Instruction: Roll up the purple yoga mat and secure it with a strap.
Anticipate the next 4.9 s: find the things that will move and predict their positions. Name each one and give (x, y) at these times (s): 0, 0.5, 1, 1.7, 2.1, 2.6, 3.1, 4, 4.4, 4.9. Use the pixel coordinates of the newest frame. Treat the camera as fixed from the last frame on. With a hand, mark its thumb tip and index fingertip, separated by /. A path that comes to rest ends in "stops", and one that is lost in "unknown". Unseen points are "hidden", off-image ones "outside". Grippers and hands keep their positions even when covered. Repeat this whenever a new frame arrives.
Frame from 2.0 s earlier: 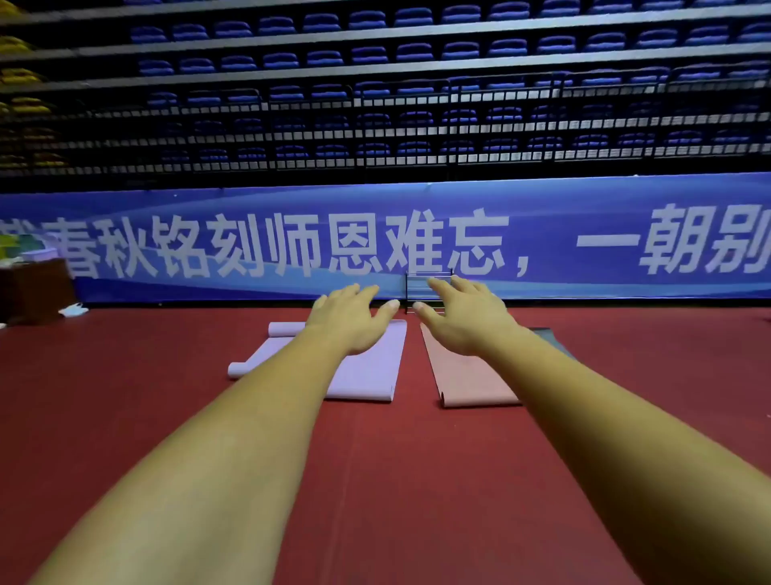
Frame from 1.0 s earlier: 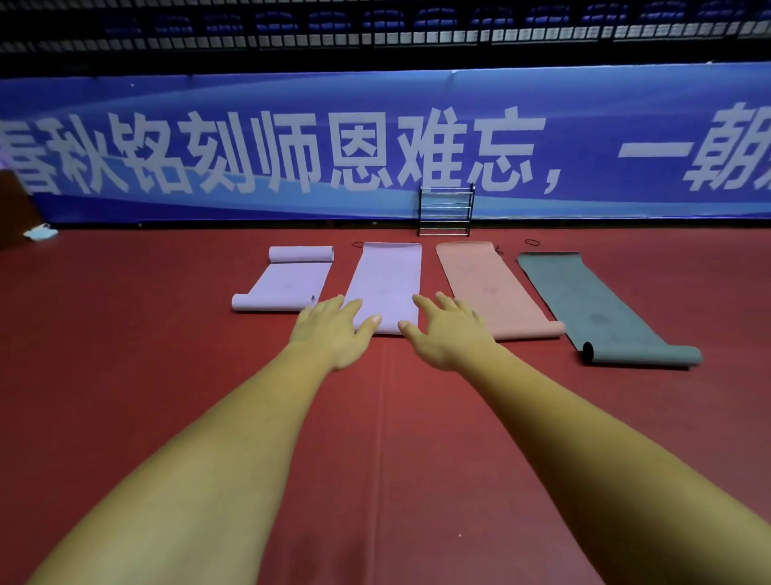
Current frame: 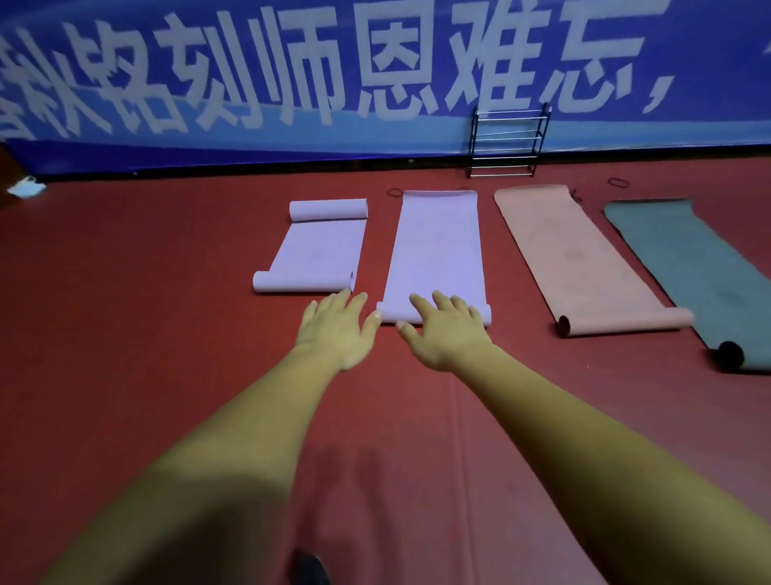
purple yoga mat: (318, 247) (318, 247) (318, 247) (318, 247) (318, 247) (312, 264) (310, 274) (302, 299) (301, 307) (303, 312)
left hand: (375, 310)/(361, 291) (288, 236)/(288, 228) (266, 207)/(266, 202) (260, 211)/(261, 210) (281, 256)/(281, 254) (299, 271)/(298, 267) (295, 283)/(294, 283) (280, 319)/(281, 315) (281, 331)/(282, 325) (283, 345)/(283, 340)
right hand: (401, 321)/(414, 293) (306, 241)/(326, 229) (280, 210)/(295, 204) (270, 220)/(283, 219) (288, 262)/(297, 260) (307, 272)/(312, 269) (302, 284)/(310, 283) (288, 322)/(295, 316) (285, 332)/(291, 327) (290, 343)/(296, 339)

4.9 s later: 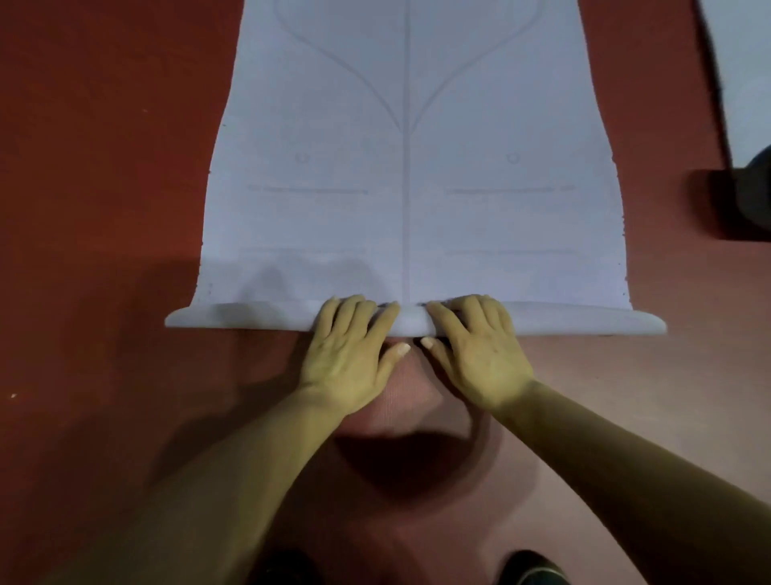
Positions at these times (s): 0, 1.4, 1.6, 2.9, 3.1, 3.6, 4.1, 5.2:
purple yoga mat: (407, 175) (409, 151) (409, 147) (409, 147) (409, 140) (407, 154) (406, 154) (405, 161)
left hand: (399, 343)/(382, 309) (410, 322)/(383, 309) (411, 315)/(383, 294) (408, 293)/(405, 275) (409, 292)/(404, 278) (409, 306)/(409, 285) (400, 309)/(399, 283) (400, 303)/(401, 280)
right hand: (429, 336)/(438, 305) (432, 327)/(443, 321) (427, 342)/(434, 316) (437, 310)/(444, 279) (437, 307)/(441, 285) (431, 332)/(437, 306) (430, 301)/(433, 280) (428, 324)/(439, 292)

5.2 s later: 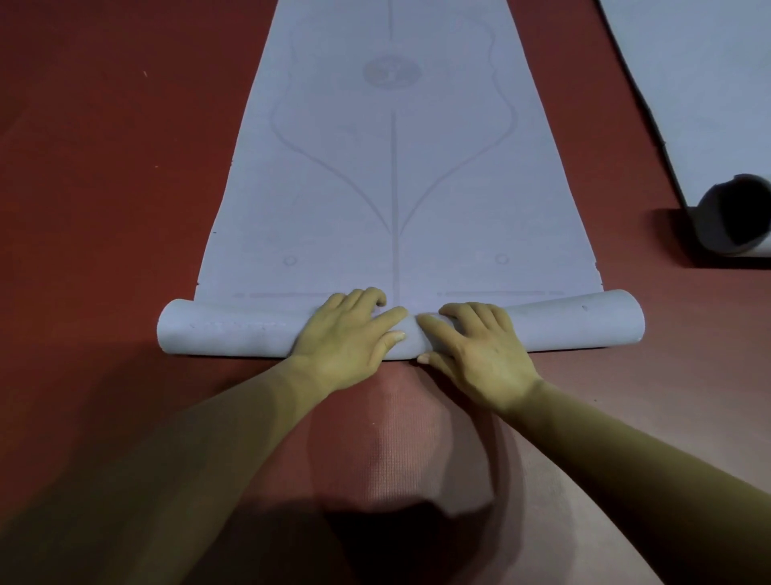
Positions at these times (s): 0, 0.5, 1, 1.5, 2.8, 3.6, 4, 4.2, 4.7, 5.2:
left hand: (396, 329)/(395, 309) (393, 334)/(394, 304) (396, 312)/(389, 289) (397, 322)/(390, 308) (400, 311)/(384, 275) (397, 324)/(390, 286) (394, 325)/(390, 287) (398, 319)/(388, 279) (397, 302)/(388, 272) (400, 313)/(396, 280)
right hand: (423, 349)/(433, 320) (423, 338)/(433, 308) (424, 313)/(436, 294) (423, 338)/(428, 306) (419, 312)/(433, 278) (419, 333)/(427, 293) (419, 330)/(429, 285) (419, 319)/(430, 279) (418, 316)/(431, 267) (419, 327)/(433, 285)

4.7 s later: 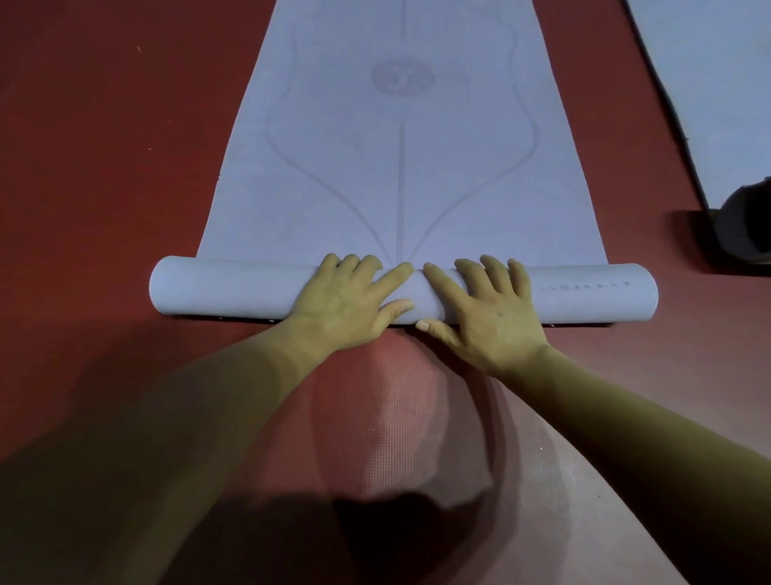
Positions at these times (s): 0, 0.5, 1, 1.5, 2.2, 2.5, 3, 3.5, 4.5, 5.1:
purple yoga mat: (401, 191) (401, 200) (402, 202) (402, 196) (401, 192) (402, 190) (399, 184) (399, 191) (392, 155) (397, 125)
left hand: (402, 302)/(392, 270) (405, 315)/(402, 278) (404, 323)/(398, 285) (395, 330)/(396, 285) (397, 323)/(397, 288) (396, 308)/(395, 281) (399, 294)/(397, 265) (402, 286)/(400, 255) (400, 247)/(396, 219) (402, 215)/(402, 192)
right hand: (424, 318)/(439, 265) (425, 331)/(441, 285) (422, 350)/(433, 301) (415, 339)/(431, 283) (427, 321)/(442, 280) (430, 325)/(444, 277) (428, 304)/(440, 259) (428, 289)/(442, 249) (426, 249)/(446, 229) (425, 226)/(444, 210)

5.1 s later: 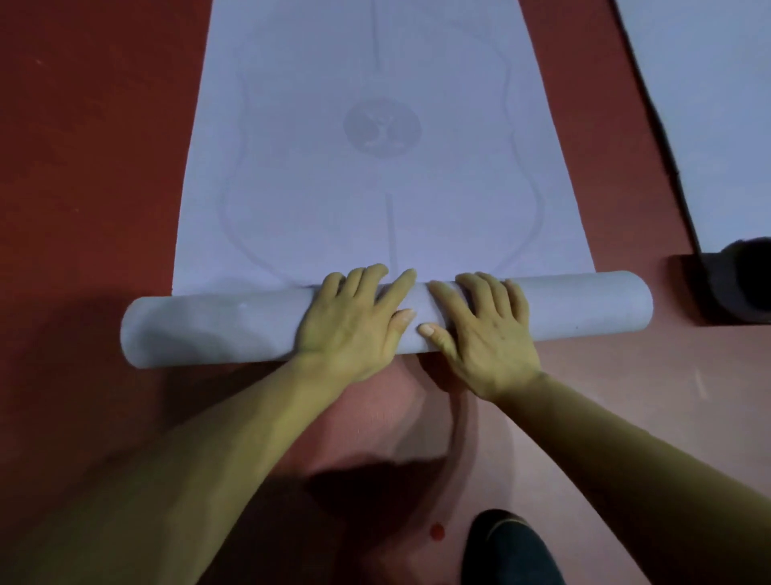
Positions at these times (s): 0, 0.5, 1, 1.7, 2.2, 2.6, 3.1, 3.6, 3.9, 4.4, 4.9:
purple yoga mat: (389, 198) (386, 183) (384, 169) (389, 145) (386, 120) (384, 110) (383, 92) (386, 72) (386, 69) (382, 47) (377, 38)
left hand: (403, 308)/(398, 271) (394, 293)/(390, 263) (385, 272)/(380, 249) (387, 238)/(380, 221) (387, 234)/(385, 213) (384, 209)/(376, 188) (382, 189)/(372, 168) (381, 169)/(375, 153) (380, 178)/(368, 156) (377, 157)/(365, 129) (375, 124)/(358, 102)
right hand: (429, 319)/(445, 286) (425, 305)/(441, 271) (415, 293)/(434, 251) (414, 258)/(434, 223) (412, 227)/(433, 196) (412, 215)/(429, 188) (415, 203)/(426, 177) (410, 199)/(421, 161) (410, 178)/(419, 144) (404, 158)/(411, 123) (399, 148)/(409, 108)

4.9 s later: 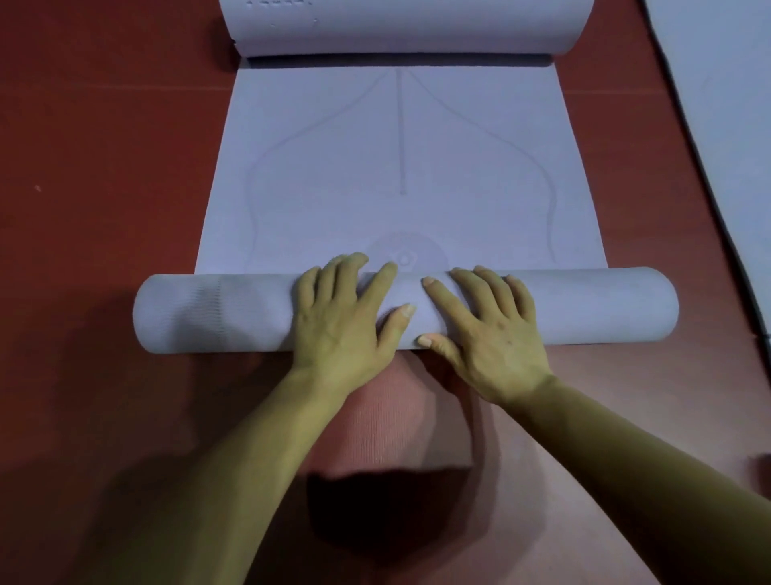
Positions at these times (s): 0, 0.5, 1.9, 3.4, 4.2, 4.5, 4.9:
purple yoga mat: (404, 203) (400, 165) (398, 120) (405, 78) (411, 49) (413, 47) (409, 40)
left hand: (397, 301)/(379, 266) (406, 268)/(383, 258) (391, 209)/(382, 194) (398, 147)/(392, 132) (393, 115)/(385, 105) (389, 107)/(387, 92) (387, 90)/(383, 88)
right hand: (425, 330)/(439, 276) (415, 313)/(432, 261) (411, 249)/(438, 203) (418, 179)/(442, 131) (417, 115)/(434, 88) (414, 122)/(433, 99) (407, 131)/(430, 93)

